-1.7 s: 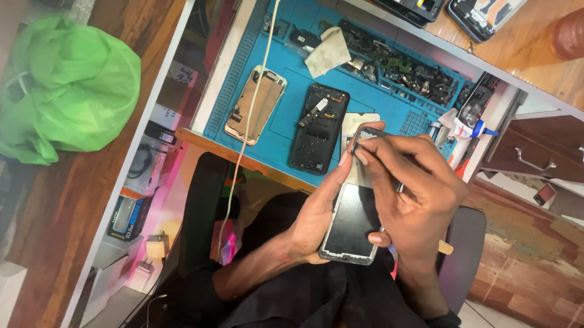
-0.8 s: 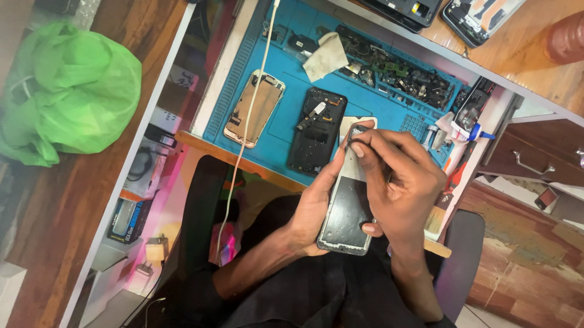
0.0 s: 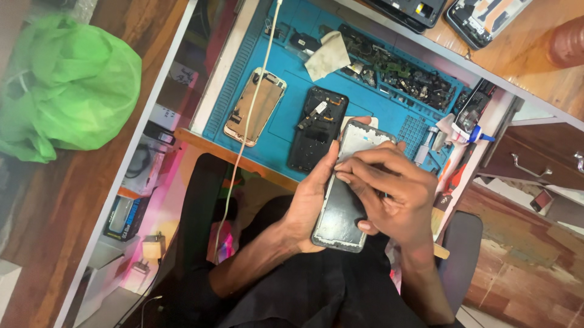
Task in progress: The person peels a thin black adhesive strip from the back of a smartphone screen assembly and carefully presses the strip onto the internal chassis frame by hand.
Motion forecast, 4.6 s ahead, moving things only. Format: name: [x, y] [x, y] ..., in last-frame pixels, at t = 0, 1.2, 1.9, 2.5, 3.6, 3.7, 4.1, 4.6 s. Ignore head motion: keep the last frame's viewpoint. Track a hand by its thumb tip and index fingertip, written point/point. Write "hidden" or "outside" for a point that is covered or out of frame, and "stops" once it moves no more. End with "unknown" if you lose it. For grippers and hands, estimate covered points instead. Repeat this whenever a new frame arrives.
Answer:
small thin black adhesive strip: hidden hidden [363, 122] hidden [364, 126] [360, 127] [343, 161] [344, 155]
left hand: [330, 142]/[381, 154] [329, 134]/[376, 123] [332, 143]/[374, 154] [329, 141]/[373, 148] [340, 143]/[372, 158] [337, 143]/[371, 155] [330, 141]/[373, 128] [329, 140]/[369, 121]
right hand: [343, 169]/[345, 155] [380, 150]/[385, 130] [367, 129]/[378, 111] [346, 155]/[345, 144] [368, 133]/[373, 121] [364, 137]/[369, 124] [348, 167]/[353, 150] [348, 163]/[354, 144]

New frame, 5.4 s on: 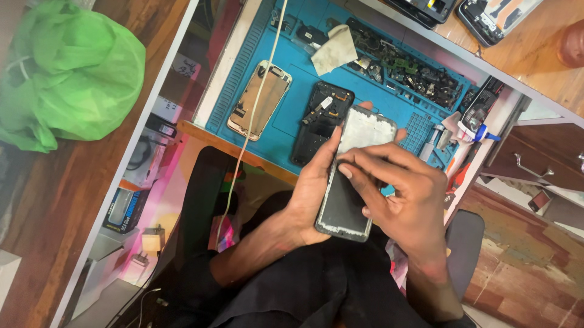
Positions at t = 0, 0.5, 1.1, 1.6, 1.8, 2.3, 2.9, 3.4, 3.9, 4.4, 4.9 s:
silver and black phone chassis frame: [357, 174] [353, 163] [352, 154] [352, 149] [350, 146] [353, 145] [355, 147] [352, 147] [363, 157] [361, 157] [358, 153]
small thin black adhesive strip: [341, 161] hidden hidden hidden hidden hidden hidden hidden [350, 148] [346, 147] [339, 147]
left hand: [335, 125]/[386, 121] [330, 117]/[375, 112] [331, 111]/[364, 90] [332, 107]/[362, 89] [330, 105]/[361, 86] [331, 101]/[364, 84] [334, 102]/[376, 98] [332, 106]/[367, 93] [341, 115]/[385, 115] [336, 116]/[377, 121] [336, 109]/[369, 89]
right hand: [344, 170]/[347, 152] [340, 163]/[341, 148] [335, 169]/[339, 156] [337, 174]/[339, 161] [331, 183]/[333, 170] [331, 191]/[330, 177] [337, 201]/[331, 185] [342, 190]/[338, 176] [356, 159]/[362, 138] [351, 157]/[356, 139] [344, 156]/[351, 140]

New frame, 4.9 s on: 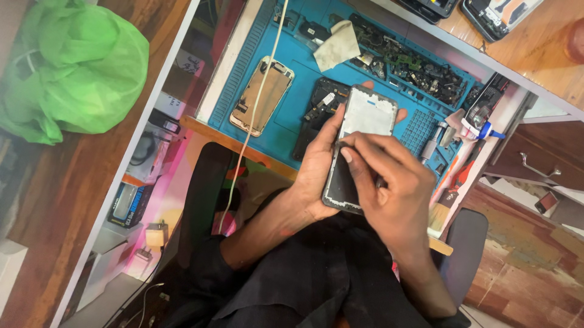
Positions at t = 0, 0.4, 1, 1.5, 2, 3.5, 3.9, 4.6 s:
small thin black adhesive strip: [340, 144] [328, 166] [327, 164] [336, 147] [336, 145] hidden hidden hidden
left hand: [337, 106]/[371, 86] [333, 108]/[363, 88] [331, 108]/[364, 90] [336, 97]/[376, 82] [337, 101]/[374, 83] [338, 90]/[371, 82] [337, 98]/[366, 84] [341, 97]/[379, 95]
right hand: [346, 153]/[353, 137] [333, 168]/[335, 153] [331, 171]/[331, 159] [341, 155]/[347, 140] [340, 154]/[346, 139] [343, 181]/[338, 166] [355, 180]/[338, 180] [364, 187]/[347, 183]

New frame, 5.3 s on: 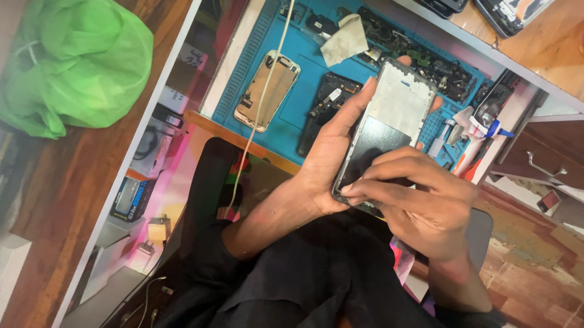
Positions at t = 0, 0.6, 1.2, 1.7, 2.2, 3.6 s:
silver and black phone chassis frame: [384, 137] [383, 140] [381, 143] [380, 144] [375, 147] [385, 149]
left hand: [367, 84]/[418, 87] [368, 88]/[406, 79] [367, 96]/[403, 90] [365, 94]/[402, 90] [357, 98]/[395, 100] [372, 98]/[409, 102]
right hand: [363, 188]/[355, 181] [356, 193]/[347, 186] [350, 186]/[348, 180] [361, 188]/[346, 183] [366, 192]/[345, 185] [353, 190]/[347, 185]

